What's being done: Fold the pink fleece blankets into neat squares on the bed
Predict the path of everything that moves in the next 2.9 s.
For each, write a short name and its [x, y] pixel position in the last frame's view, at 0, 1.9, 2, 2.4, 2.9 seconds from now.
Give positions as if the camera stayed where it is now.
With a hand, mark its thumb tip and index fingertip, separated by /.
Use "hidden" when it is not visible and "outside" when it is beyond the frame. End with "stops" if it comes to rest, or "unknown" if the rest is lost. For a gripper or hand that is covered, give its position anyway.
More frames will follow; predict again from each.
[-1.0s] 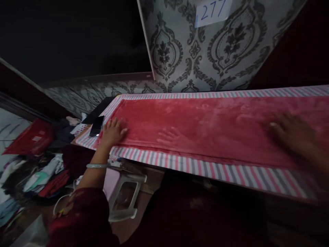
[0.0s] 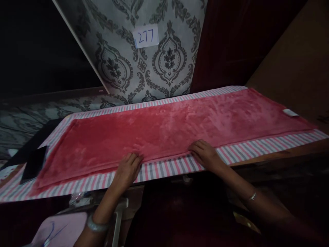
pink fleece blanket: [169, 128] hidden [159, 127] [161, 127] [163, 129]
left hand: [138, 161]/[143, 158] [185, 145]/[193, 144] [187, 145]/[194, 144] [191, 147]/[196, 146] [175, 115]/[171, 107]

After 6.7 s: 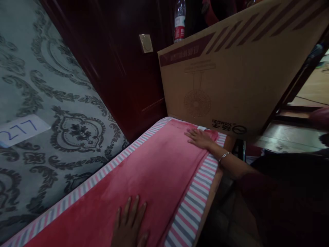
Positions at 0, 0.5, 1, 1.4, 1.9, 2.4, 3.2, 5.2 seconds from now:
left hand: [142, 224]/[145, 204] [146, 229]/[148, 205] [112, 245]/[107, 220] outside outside outside outside [106, 209]/[104, 198]
right hand: [186, 141]/[183, 135] [195, 135]/[193, 130] [134, 208]/[127, 192] outside [175, 175]/[171, 163] outside [97, 220]/[96, 202] [162, 132]/[161, 129]

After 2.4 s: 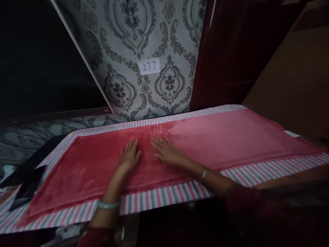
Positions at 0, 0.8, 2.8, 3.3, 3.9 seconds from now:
left hand: [139, 151]/[136, 141] [138, 147]/[135, 140] [164, 136]/[162, 130] [167, 134]/[165, 127] [176, 136]/[170, 129]
right hand: [155, 154]/[152, 143] [164, 135]/[163, 128] [228, 111]/[226, 107] [240, 110]/[239, 107] [187, 132]/[182, 127]

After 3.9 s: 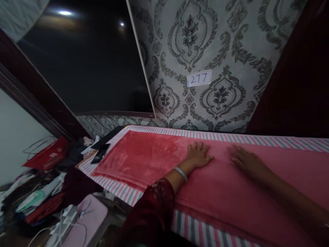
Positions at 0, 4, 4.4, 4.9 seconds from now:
left hand: [214, 156]/[208, 145] [132, 157]/[133, 151] [194, 173]/[195, 156] [167, 159]/[168, 150]
right hand: [233, 157]/[228, 148] [207, 167]/[205, 157] [206, 170]/[204, 159] [207, 171]/[206, 160]

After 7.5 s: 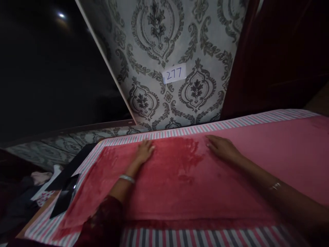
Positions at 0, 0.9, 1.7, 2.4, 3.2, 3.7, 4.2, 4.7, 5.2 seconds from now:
pink fleece blanket: [206, 175] [206, 175] [206, 175] [206, 175] [215, 182] [210, 178] stops
left hand: [154, 148]/[153, 142] [115, 154]/[111, 150] [136, 198]/[134, 181] [97, 221]/[95, 204] [77, 227]/[85, 216] [124, 201]/[123, 184] [133, 204]/[128, 187] [127, 195]/[119, 184] [109, 193]/[102, 184]

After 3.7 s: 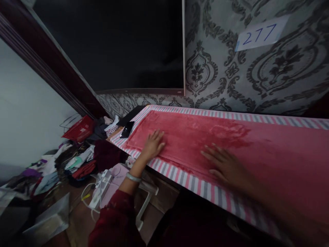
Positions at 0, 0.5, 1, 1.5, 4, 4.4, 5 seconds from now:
left hand: [162, 144]/[162, 134] [167, 149]/[165, 138] [164, 142]/[159, 133] [151, 136]/[147, 130] unknown
right hand: [210, 170]/[202, 156] [197, 172]/[190, 158] [197, 172]/[190, 159] [198, 172]/[190, 159] [228, 173]/[224, 156] [225, 178]/[219, 162] [223, 178]/[216, 162]

